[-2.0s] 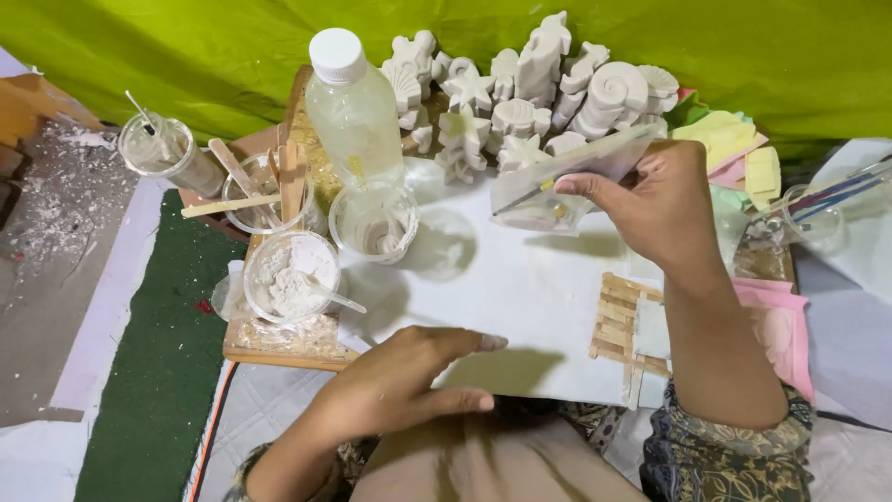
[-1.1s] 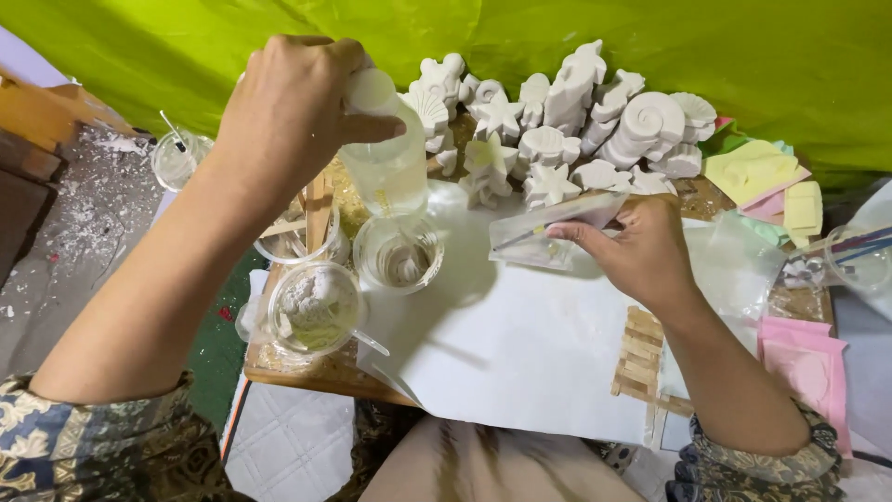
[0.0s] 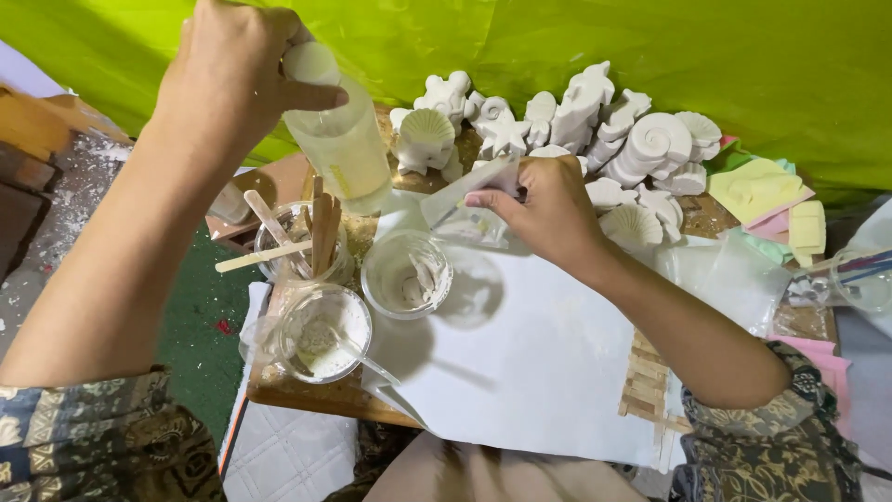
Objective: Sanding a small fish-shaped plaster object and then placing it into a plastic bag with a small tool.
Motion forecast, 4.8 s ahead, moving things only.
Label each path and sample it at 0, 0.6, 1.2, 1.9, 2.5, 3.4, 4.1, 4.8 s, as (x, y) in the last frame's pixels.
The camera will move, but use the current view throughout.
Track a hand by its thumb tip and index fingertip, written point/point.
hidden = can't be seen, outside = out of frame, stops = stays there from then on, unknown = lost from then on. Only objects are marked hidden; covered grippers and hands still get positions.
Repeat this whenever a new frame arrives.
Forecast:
clear plastic bag with plaster fish and small brush: (468, 206) (430, 161) (430, 161) (433, 161) (435, 164) (446, 171) (439, 171) (433, 173)
clear water bottle with white cap: (339, 137) (329, 114) (329, 112) (331, 114) (324, 101) stops
left hand: (331, 107)/(284, 65) (318, 67)/(272, 22) (316, 74)/(270, 25) (318, 72)/(269, 26) (338, 254)/(288, 172) (439, 149)/(437, 118) (418, 176)/(419, 158) (411, 178)/(406, 160)
right hand: (466, 196)/(536, 213) (422, 150)/(480, 154) (427, 144)/(478, 146) (436, 138)/(442, 131) (445, 138)/(447, 118) (445, 147)/(462, 140) (448, 148)/(466, 152) (457, 170)/(473, 164)

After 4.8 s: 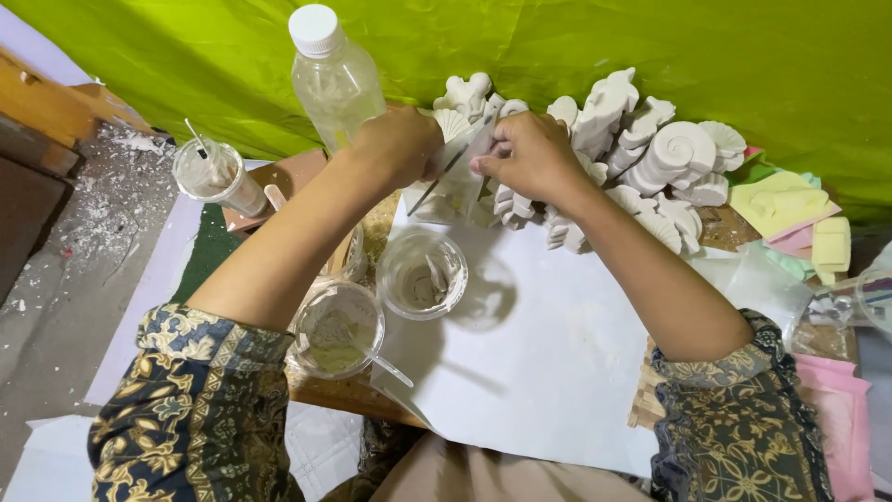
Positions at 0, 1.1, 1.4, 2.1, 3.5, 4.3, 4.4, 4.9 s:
clear plastic bag with plaster fish and small brush: (452, 173) (453, 156) (454, 154) (456, 154) (485, 172) stops
left hand: (430, 177)/(425, 159) (397, 153)/(413, 150) (403, 148)/(418, 148) (403, 148)/(415, 155) (658, 444)/(608, 443) outside outside outside
right hand: (476, 171)/(492, 165) (478, 122)/(487, 127) (474, 112)/(480, 122) (479, 125)/(479, 97) (871, 298)/(830, 306) (714, 429)/(768, 404) (713, 431)/(762, 406) (873, 480)/outside

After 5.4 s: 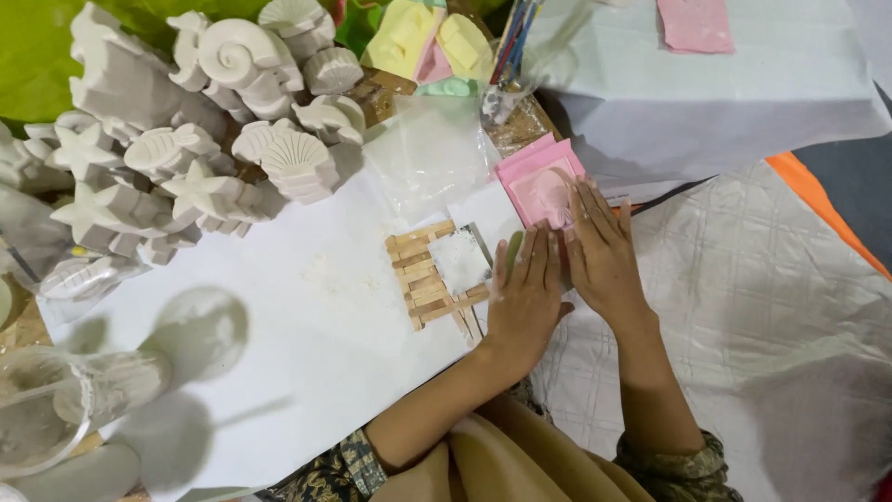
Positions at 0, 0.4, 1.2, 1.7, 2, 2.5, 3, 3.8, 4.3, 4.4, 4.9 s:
left hand: (567, 307)/(555, 237) (567, 306)/(552, 236) (564, 311)/(550, 241) (562, 311)/(550, 238) (565, 309)/(551, 236) (585, 312)/(556, 208) (581, 322)/(560, 219) (572, 320)/(550, 316) (563, 326)/(540, 335) (560, 333)/(536, 341) (446, 381)/(429, 387)
right hand: (569, 231)/(568, 189) (562, 231)/(557, 196) (542, 212)/(535, 176) (549, 209)/(547, 169) (561, 212)/(560, 170) (569, 216)/(560, 179) (573, 231)/(564, 194) (542, 220)/(534, 181) (539, 230)/(528, 193) (539, 229)/(526, 192) (437, 275)/(470, 232)

